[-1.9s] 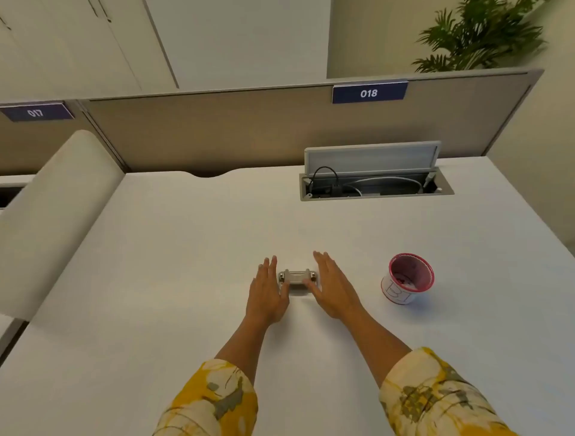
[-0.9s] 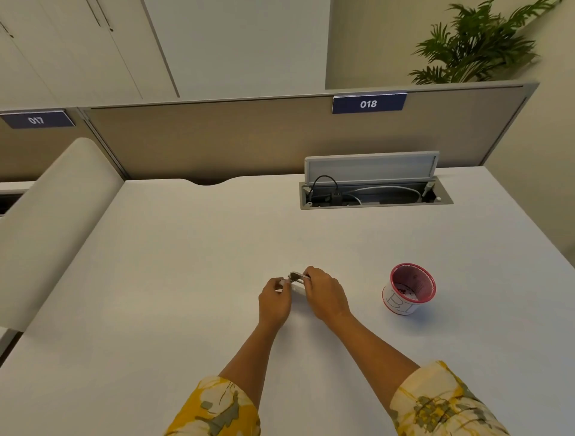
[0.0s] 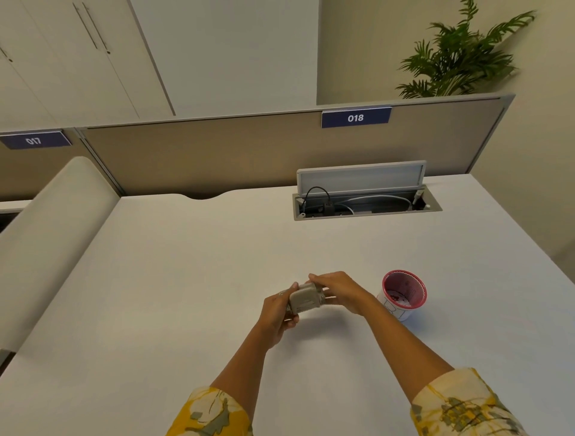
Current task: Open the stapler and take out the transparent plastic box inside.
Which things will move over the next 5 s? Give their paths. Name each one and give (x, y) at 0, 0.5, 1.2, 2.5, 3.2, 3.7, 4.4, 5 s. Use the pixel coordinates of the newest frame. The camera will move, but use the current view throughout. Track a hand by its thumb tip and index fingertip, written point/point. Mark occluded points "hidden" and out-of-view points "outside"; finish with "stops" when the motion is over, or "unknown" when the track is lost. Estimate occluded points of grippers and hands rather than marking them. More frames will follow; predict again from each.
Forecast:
grey metal stapler (hole punch): (305, 298) (297, 283) (306, 291) (304, 296) (311, 282) (312, 279) (331, 272) (339, 324)
left hand: (296, 284)/(304, 294) (286, 281)/(299, 281) (294, 286)/(305, 281) (289, 284)/(303, 290) (297, 282)/(313, 283) (294, 284)/(309, 281) (290, 286)/(298, 284) (283, 291)/(295, 291)
right hand: (311, 276)/(306, 285) (309, 286)/(302, 291) (318, 268)/(311, 285) (307, 281)/(310, 294) (319, 265)/(319, 278) (323, 261)/(321, 272) (337, 276)/(331, 278) (349, 307)/(350, 322)

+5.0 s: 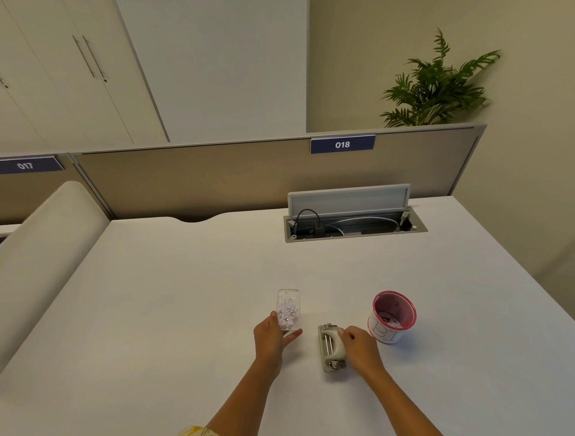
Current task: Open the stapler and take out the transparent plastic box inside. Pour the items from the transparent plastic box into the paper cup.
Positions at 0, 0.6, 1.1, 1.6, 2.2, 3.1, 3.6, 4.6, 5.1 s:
grey metal stapler (hole punch): (332, 348) (345, 366) (345, 366) (345, 366) (345, 366) (345, 366) (345, 366) (332, 356) (306, 318)
transparent plastic box: (288, 309) (320, 303) (363, 319) (405, 302) (399, 310) (398, 309) (409, 306) (297, 320) (288, 326)
small paper bits: (287, 312) (319, 306) (360, 321) (400, 305) hidden hidden hidden hidden hidden
left hand: (275, 315)/(287, 315) (306, 307)/(321, 310) (347, 310)/(357, 327) (364, 300)/(370, 299) (379, 321)/(381, 307) (382, 325)/(381, 306) (376, 317)/(373, 296) (296, 314)/(299, 315) (284, 311)/(297, 312)
right hand: (341, 330)/(343, 345) (348, 313)/(347, 324) (387, 304)/(386, 307) (437, 295)/(431, 300) (415, 314)/(416, 307) (414, 331)/(421, 320) (435, 312)/(437, 306) (330, 342)/(336, 348) (313, 309)/(310, 307)

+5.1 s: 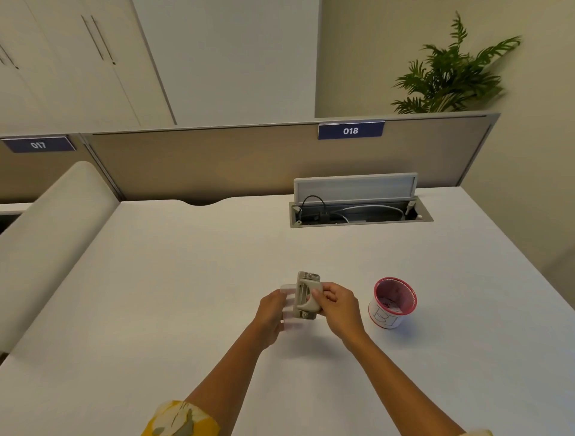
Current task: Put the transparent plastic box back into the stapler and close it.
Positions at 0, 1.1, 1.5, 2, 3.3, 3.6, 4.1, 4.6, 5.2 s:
grey metal stapler (hole punch): (308, 296) (307, 312) (310, 318) (315, 317) (318, 323) (320, 324) (319, 320) (318, 314) (315, 306)
left hand: (286, 292)/(300, 293) (295, 294)/(314, 296) (300, 291)/(321, 303) (303, 291)/(323, 302) (311, 293)/(327, 302) (311, 295)/(326, 305) (309, 294)/(321, 303) (304, 291)/(316, 298) (296, 298)/(306, 298)
right hand: (315, 289)/(312, 287) (310, 304)/(311, 299) (310, 317)/(310, 306) (313, 315)/(318, 306) (321, 301)/(323, 295) (322, 301)/(322, 295) (325, 300)/(326, 293) (330, 327)/(326, 321) (340, 317)/(333, 304)

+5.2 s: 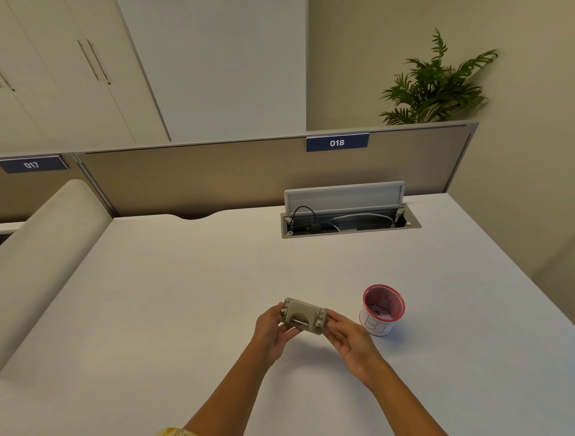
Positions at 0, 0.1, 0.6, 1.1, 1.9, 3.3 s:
grey metal stapler (hole punch): (304, 316) (304, 317) (307, 318) (307, 321) (280, 301) (255, 240)
left hand: (286, 308)/(297, 308) (286, 311)/(297, 309) (293, 314)/(304, 311) (292, 317)/(296, 318) (278, 301)/(282, 292) (252, 257)/(244, 243)
right hand: (329, 325)/(323, 313) (326, 335)/(322, 315) (321, 332)/(327, 308) (324, 333)/(322, 310) (292, 290)/(287, 290) (268, 240)/(261, 235)

